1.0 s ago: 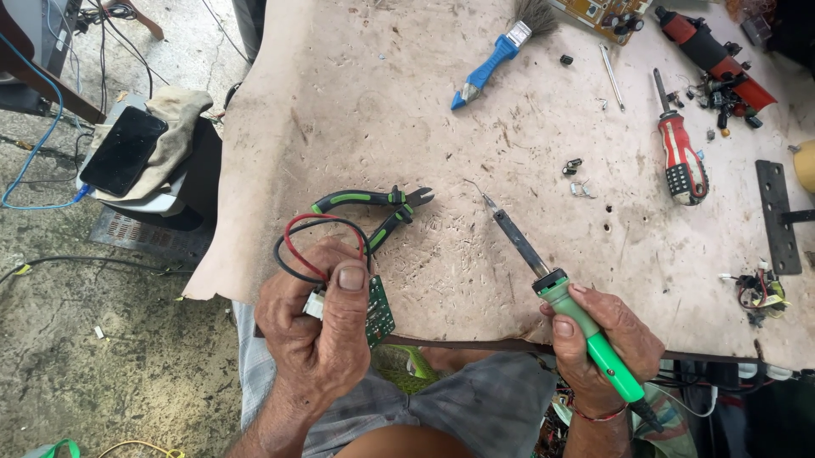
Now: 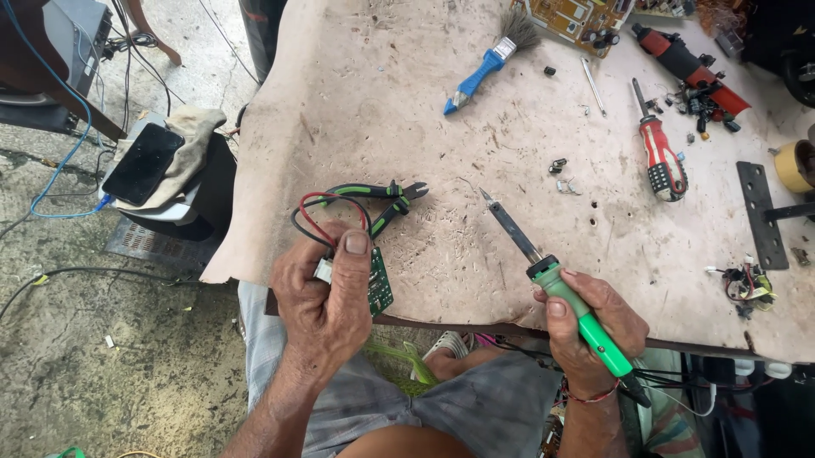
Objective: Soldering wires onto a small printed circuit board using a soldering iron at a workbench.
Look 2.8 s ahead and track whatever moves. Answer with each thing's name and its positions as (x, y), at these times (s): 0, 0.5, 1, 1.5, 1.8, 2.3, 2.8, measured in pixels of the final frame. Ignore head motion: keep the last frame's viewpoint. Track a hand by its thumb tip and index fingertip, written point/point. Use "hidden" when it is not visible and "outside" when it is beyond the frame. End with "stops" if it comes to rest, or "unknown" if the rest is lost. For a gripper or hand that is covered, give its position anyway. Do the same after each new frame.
right hand: (557, 299)/(568, 277) (550, 298)/(560, 277) (549, 299)/(562, 276) (550, 300)/(564, 275) (542, 294)/(553, 274) stops

